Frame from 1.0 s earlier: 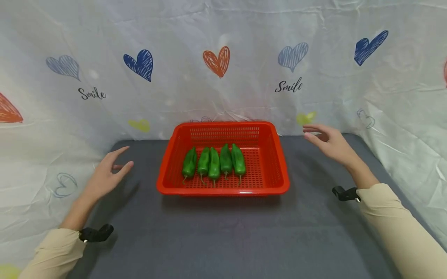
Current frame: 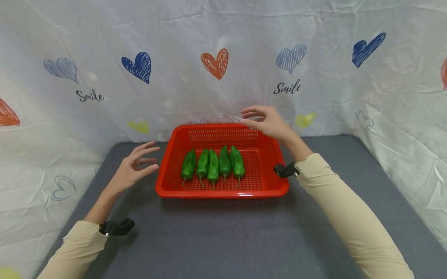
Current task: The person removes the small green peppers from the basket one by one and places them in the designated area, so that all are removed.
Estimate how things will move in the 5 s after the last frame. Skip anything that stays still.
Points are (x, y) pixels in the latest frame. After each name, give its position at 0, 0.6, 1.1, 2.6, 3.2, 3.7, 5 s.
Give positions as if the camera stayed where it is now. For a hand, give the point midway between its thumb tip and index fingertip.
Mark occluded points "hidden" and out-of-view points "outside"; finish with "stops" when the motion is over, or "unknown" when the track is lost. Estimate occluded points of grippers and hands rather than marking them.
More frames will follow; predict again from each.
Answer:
small green pepper: (237, 164) (237, 164) (237, 164) (237, 164) (238, 161) (235, 156) (242, 141)
left hand: (155, 158) (166, 163) stops
right hand: (240, 117) (228, 131) (225, 135) (229, 151) (228, 147) (225, 141) (235, 122)

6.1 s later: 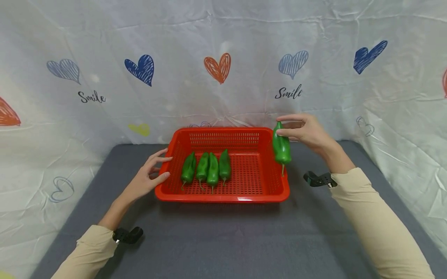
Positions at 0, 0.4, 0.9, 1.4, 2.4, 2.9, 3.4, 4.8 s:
small green pepper: (281, 146) (295, 145) (295, 152) (293, 157) stops
right hand: (275, 127) (288, 127) (289, 137) (289, 142) (290, 145) (296, 138) (290, 134) (246, 121)

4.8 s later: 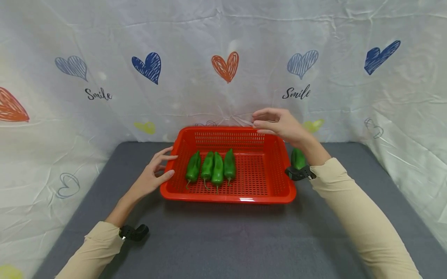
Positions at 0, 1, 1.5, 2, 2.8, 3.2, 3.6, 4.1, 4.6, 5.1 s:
right hand: (253, 121) (228, 130) (226, 137) (225, 140) (227, 147) (228, 148) (228, 151) (225, 155) (221, 157) (222, 157)

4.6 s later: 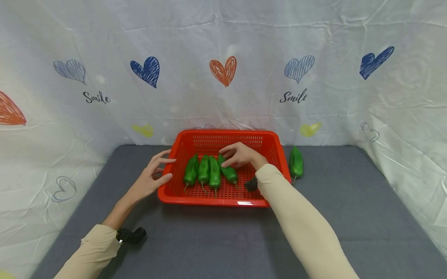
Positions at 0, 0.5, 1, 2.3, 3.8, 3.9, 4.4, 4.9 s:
small green pepper: (228, 171) (228, 171) (229, 168) (227, 152) (250, 144) (253, 145) (267, 148) (280, 148)
right hand: (219, 160) (220, 159) (220, 156) (222, 137) (245, 128) (249, 128) (262, 132) (277, 132)

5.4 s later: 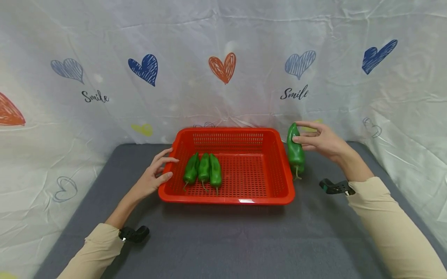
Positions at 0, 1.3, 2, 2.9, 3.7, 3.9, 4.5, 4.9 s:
small green pepper: (295, 148) (314, 159) (312, 160) stops
right hand: (293, 131) (312, 146) (309, 147) (311, 141) (288, 129) (278, 127) (264, 122) (257, 121)

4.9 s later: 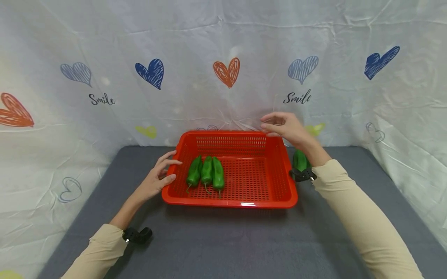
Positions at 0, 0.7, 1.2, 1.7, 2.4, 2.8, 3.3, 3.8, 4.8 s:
right hand: (260, 124) (239, 127) (224, 133) (215, 142) (213, 156) (213, 159) (212, 162) (213, 161) (216, 150)

